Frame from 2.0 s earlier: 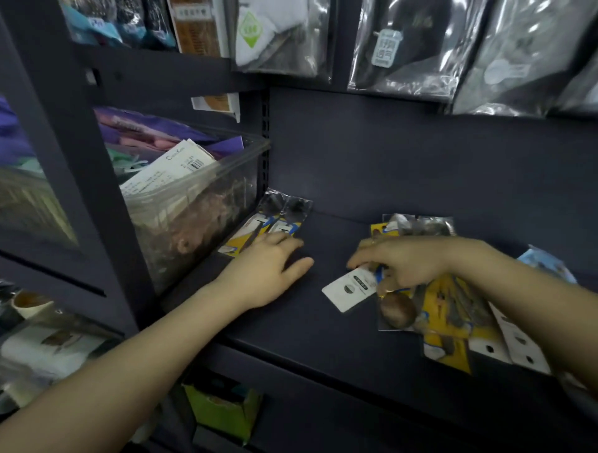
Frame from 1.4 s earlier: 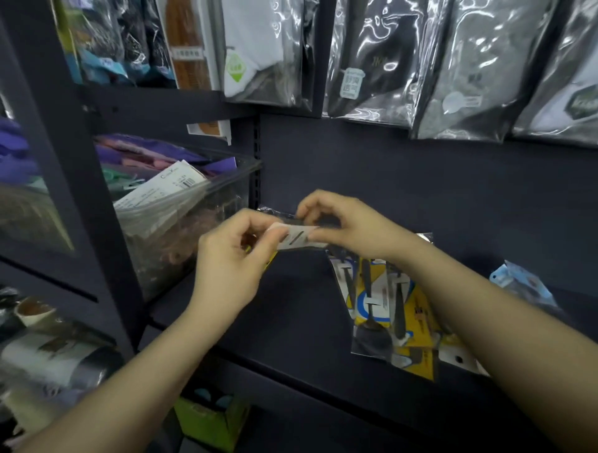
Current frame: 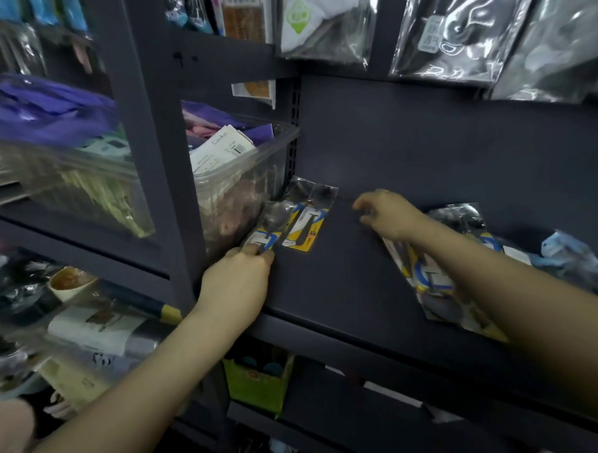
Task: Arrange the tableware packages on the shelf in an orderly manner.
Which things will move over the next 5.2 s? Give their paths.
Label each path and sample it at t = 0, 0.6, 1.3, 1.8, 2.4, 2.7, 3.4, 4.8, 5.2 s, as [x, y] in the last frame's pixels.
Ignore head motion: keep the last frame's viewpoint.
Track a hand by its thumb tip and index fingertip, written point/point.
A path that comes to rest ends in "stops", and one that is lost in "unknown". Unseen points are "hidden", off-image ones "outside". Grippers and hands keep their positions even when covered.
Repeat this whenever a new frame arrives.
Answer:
large spoon pack with yellow card: [400, 257] [386, 228] [295, 257] [301, 256] [305, 253] stops
small spoon pack with yellow card: hidden hidden hidden hidden [390, 218] [393, 221] [327, 211] [341, 206] [341, 206]
large spoon pack with yellow card: [430, 276] [430, 276] [430, 276] [430, 276] [430, 276] [449, 284] [392, 251] [398, 260] [389, 204]
left hand: [254, 262]/[268, 247] [339, 258]/[334, 231] [288, 275]/[279, 254] [309, 298]/[294, 252] [360, 234]/[350, 215] [417, 235]/[412, 235] [334, 197]/[319, 215] [325, 269]/[324, 239] [326, 258]/[316, 226]
right hand: [362, 216]/[357, 209] [362, 179]/[367, 178] [316, 218]/[314, 227] [344, 210]/[341, 203] [391, 190]/[384, 188] [408, 155]/[409, 147] [380, 262]/[370, 229] [396, 283]/[368, 270] [345, 197]/[364, 183]

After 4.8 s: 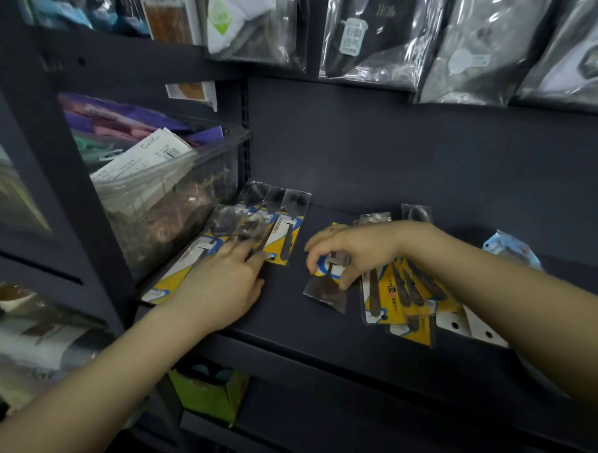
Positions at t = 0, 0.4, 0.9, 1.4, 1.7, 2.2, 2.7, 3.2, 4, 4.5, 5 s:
large spoon pack with yellow card: [332, 264] [295, 210] [281, 263] [269, 268] [271, 265] [271, 265] [271, 265] [271, 265] [271, 265] [256, 279] hidden
small spoon pack with yellow card: hidden hidden hidden hidden [372, 269] [365, 249] [290, 254] [327, 232] [314, 237] [319, 219] [319, 219]
large spoon pack with yellow card: hidden hidden hidden hidden [393, 270] [366, 253] [274, 256] [217, 266] [238, 271] [193, 280] [224, 282]
small spoon pack with yellow card: hidden hidden hidden hidden [410, 266] [372, 253] [261, 250] [211, 247] [232, 249] [187, 256] [215, 261]
large spoon pack with yellow card: hidden hidden hidden hidden [428, 267] [376, 255] [252, 250] [206, 252] [226, 253] [182, 263] [209, 266]
left hand: [265, 275]/[268, 243] [256, 264]/[253, 231] [264, 270]/[261, 258] [261, 296]/[264, 288] [327, 271]/[325, 250] [361, 208]/[380, 224] [290, 228]/[299, 233] [228, 234]/[243, 239] [250, 238]/[264, 241] [209, 245]/[223, 248] [236, 250]/[247, 248]
right hand: [337, 287]/[310, 274] [275, 201]/[287, 187] [288, 211]/[294, 208] [289, 222]/[292, 210] [356, 241]/[385, 212] [350, 184]/[350, 179] [290, 199]/[294, 203] [333, 196]/[334, 195] [296, 259]/[303, 221] [250, 343]/[238, 257] [273, 212]/[269, 212]

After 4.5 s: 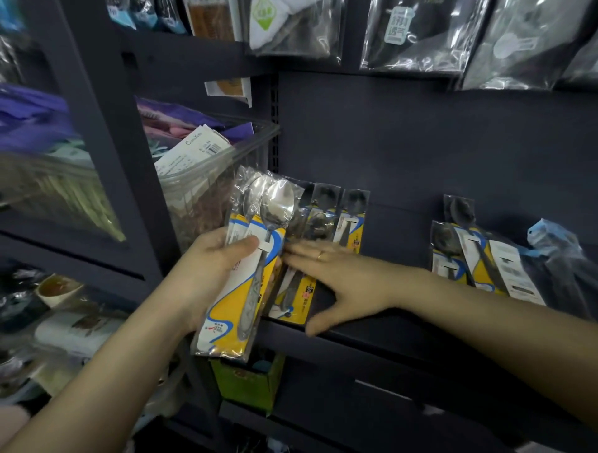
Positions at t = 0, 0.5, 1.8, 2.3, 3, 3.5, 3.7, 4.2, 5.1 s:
large spoon pack with yellow card: [250, 269] [279, 270] [330, 276] [335, 268] stops
small spoon pack with yellow card: [239, 248] [265, 252] [285, 271] [388, 224] [375, 216] stops
large spoon pack with yellow card: [234, 254] [258, 258] [270, 257] [306, 256] [341, 265] [358, 280] [357, 283] [359, 287] [363, 274]
left hand: [259, 236]/[273, 239] [285, 241]/[297, 238] [295, 243]/[308, 243] [313, 241]/[329, 245] [362, 246]/[368, 233] [378, 343]/[367, 291] [382, 353]/[376, 297] [337, 342]/[337, 274] [364, 336]/[373, 283]
right hand: [301, 331]/[279, 249] [318, 203]/[313, 204] [324, 238]/[321, 225] [400, 200]/[405, 205] [361, 190]/[364, 200] [362, 233]/[369, 231] [362, 233]/[358, 218] [348, 304]/[331, 238] [380, 275]/[389, 245]

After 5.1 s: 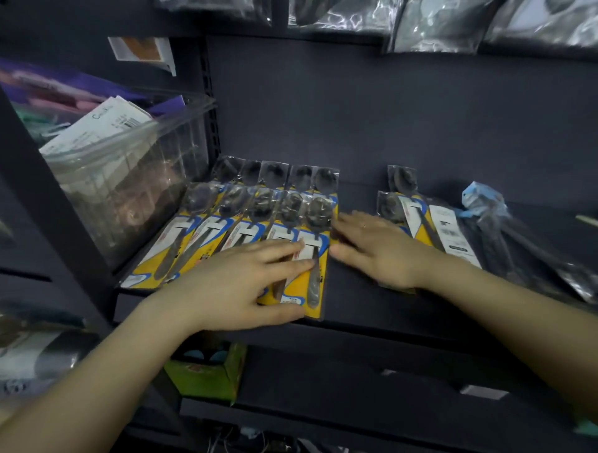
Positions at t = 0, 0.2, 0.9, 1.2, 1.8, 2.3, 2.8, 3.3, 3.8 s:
small spoon pack with yellow card: hidden hidden [463, 225] [436, 226] [384, 210] [348, 209] [350, 192] stops
round spoon pack with yellow card: [414, 211] [414, 211] [414, 211] [415, 220] [338, 191] [287, 194] [335, 211] [348, 252] [353, 264]
small spoon pack with white-backed card: [450, 234] [450, 234] [450, 234] [467, 250] [398, 251] [307, 247] [325, 265] [255, 268] [309, 266]
large spoon pack with yellow card: [394, 234] [394, 234] [401, 238] [403, 231] [323, 217] [255, 222] [290, 225] [230, 243] [270, 255]
left hand: [308, 311]/[320, 257] [362, 250]/[354, 204] [409, 237]/[394, 228] [421, 205]/[399, 213] [336, 208]/[345, 210] [275, 213]/[288, 208] [317, 214]/[327, 212] [258, 229]/[268, 229] [306, 235]/[317, 234]
right hand: [327, 248]/[337, 218] [397, 217]/[421, 210] [454, 211]/[460, 206] [430, 215]/[424, 212] [377, 201]/[380, 198] [349, 199]/[360, 198] [342, 176]/[343, 184] [355, 218]/[365, 224] [345, 182]/[311, 208]

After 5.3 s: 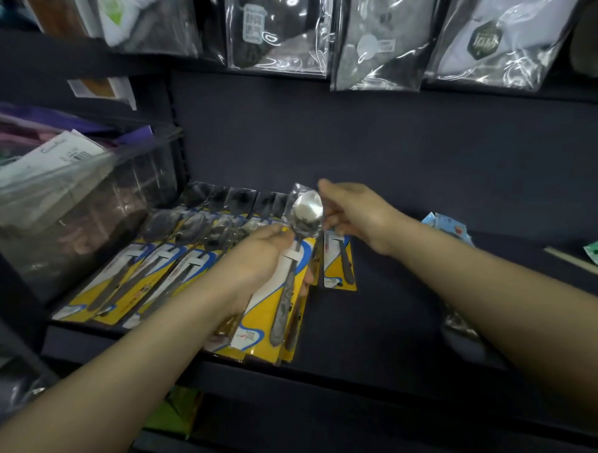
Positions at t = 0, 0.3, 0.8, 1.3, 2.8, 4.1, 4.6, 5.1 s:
large spoon pack with yellow card: [283, 276] [349, 274] [338, 298] stops
spoon in clear bag with blue label: [467, 292] [467, 292] [467, 292] [467, 292] [554, 304] [593, 324] outside [597, 361]
left hand: [296, 230]/[303, 230] [326, 295]/[324, 256] [311, 378]/[315, 290] [319, 368]/[328, 312] [562, 289]/[560, 305] [574, 263]/[570, 281] [581, 256]/[584, 286] [583, 294]/[576, 301]
right hand: [314, 187]/[314, 203] [354, 218]/[357, 213] [331, 246]/[348, 238] [351, 269]/[358, 266] [540, 259]/[525, 258] [554, 220]/[547, 233] [585, 227]/outside [568, 224]/[559, 248]

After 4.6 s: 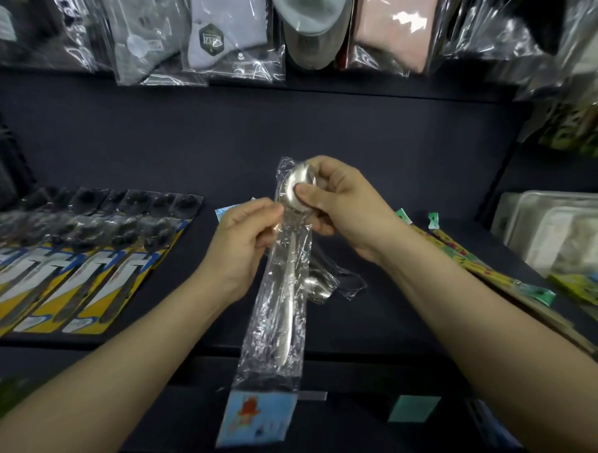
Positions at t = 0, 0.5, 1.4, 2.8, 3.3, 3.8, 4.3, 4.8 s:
spoon in clear bag with blue label: [278, 294] [308, 292] [246, 252] [212, 238] [228, 228] [235, 230] stops
spoon in clear bag with blue label: [276, 252] [276, 252] [276, 252] [308, 251] [315, 228] [309, 174] [285, 243] [275, 243]
left hand: [283, 208]/[282, 230] [309, 241]/[306, 248] [243, 206]/[244, 208] [222, 272]/[244, 253] [241, 260]/[252, 243] [260, 196]/[288, 246] [274, 198]/[270, 203] [281, 228]/[271, 230]
right hand: [295, 186]/[296, 188] [296, 186]/[297, 207] [255, 280]/[244, 257] [268, 243]/[275, 235] [290, 205]/[298, 220] [278, 181]/[279, 172] [302, 250]/[284, 242] [286, 280]/[283, 265]

